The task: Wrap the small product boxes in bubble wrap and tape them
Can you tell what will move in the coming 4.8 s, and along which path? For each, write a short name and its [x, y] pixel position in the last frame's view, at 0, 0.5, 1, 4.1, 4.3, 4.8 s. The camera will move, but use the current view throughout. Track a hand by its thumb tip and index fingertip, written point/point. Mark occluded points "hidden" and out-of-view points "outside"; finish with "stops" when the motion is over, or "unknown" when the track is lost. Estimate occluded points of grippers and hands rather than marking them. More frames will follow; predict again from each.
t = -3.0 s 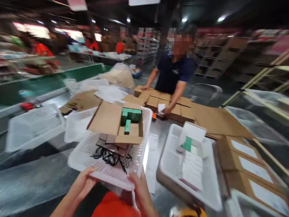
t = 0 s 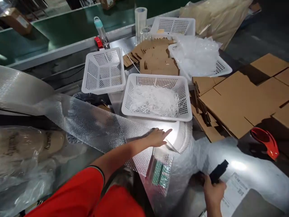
long bubble wrap strip from a roll: [97, 128] [105, 123] [101, 125] [110, 125] [110, 125] [103, 131]
black utility knife: [218, 172] [183, 159] [155, 148] hidden [195, 175] [195, 175]
left hand: [164, 142]/[170, 135] [161, 134]/[161, 133] [132, 141]/[135, 125] [149, 125]/[152, 122] [146, 148]/[153, 145] [148, 176]/[153, 160]

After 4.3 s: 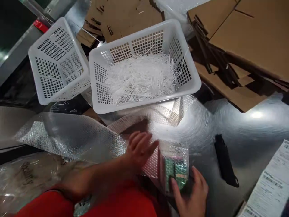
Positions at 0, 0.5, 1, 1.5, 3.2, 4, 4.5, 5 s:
bundle of small green and pink product boxes: [175, 171] [174, 164] [178, 162] [155, 158] [153, 165] stops
long bubble wrap strip from a roll: [84, 139] [79, 151] [69, 157] [56, 145] [60, 153] [54, 144] [51, 142] [52, 144]
black utility knife: [225, 161] [225, 161] [225, 161] [225, 161] [225, 161] [146, 175] [138, 144] [146, 214]
left hand: [149, 147]/[156, 140] [162, 177]/[162, 156] [152, 169]/[157, 153] [131, 158]/[139, 143] [128, 150]/[136, 142] [128, 147]/[136, 137] [129, 145]/[137, 137] [129, 144]/[135, 135]
right hand: [177, 178]/[193, 166] [173, 167]/[180, 159] [175, 166]/[188, 160] [148, 162]/[156, 154] unknown

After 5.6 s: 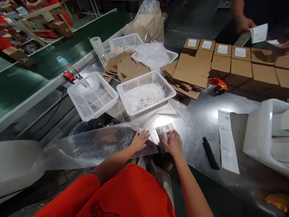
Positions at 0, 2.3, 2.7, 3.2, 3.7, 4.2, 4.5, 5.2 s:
bundle of small green and pink product boxes: [166, 136] [186, 142] [186, 144] [182, 143] [174, 143] [186, 142] [183, 139] [183, 129]
long bubble wrap strip from a roll: [99, 145] [110, 143] stops
yellow tape dispenser: [277, 201] [277, 201] [246, 184] [210, 163] [190, 149] [196, 172] [185, 166] [182, 155]
left hand: [146, 145]/[151, 135] [179, 146]/[181, 140] [177, 149]/[182, 142] [177, 148]/[181, 145] [175, 146]/[177, 136] [179, 148]/[181, 131] [177, 146]/[179, 131] [174, 135]/[176, 122]
right hand: [167, 139]/[170, 134] [239, 170]/[245, 171] unknown

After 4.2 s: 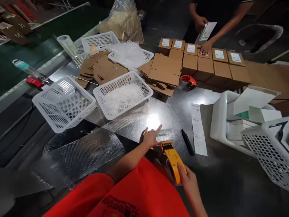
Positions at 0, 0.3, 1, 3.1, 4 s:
bundle of small green and pink product boxes: [164, 137] [162, 134] [163, 125] [159, 128] [189, 151]
yellow tape dispenser: [173, 163] [167, 159] [167, 149] [168, 146] hidden
left hand: [159, 143]/[160, 128] [157, 142]/[159, 127] [153, 132]/[156, 120] [160, 132]/[154, 122] [190, 153]/[183, 140]
right hand: [176, 162]/[174, 168] [171, 164]/[167, 167] [169, 151]/[164, 155] [172, 142]/[171, 148] unknown

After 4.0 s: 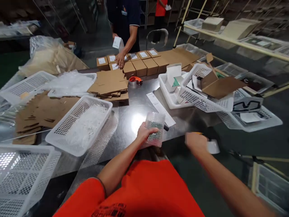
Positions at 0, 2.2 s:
bundle of small green and pink product boxes: [155, 129] [140, 92]
left hand: [158, 129]/[151, 123] [118, 136]/[110, 134]

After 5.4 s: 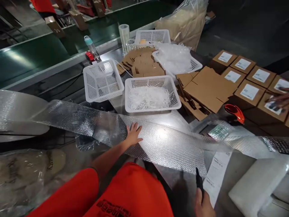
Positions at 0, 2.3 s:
left hand: [141, 140]/[141, 127] [134, 136]/[138, 124]

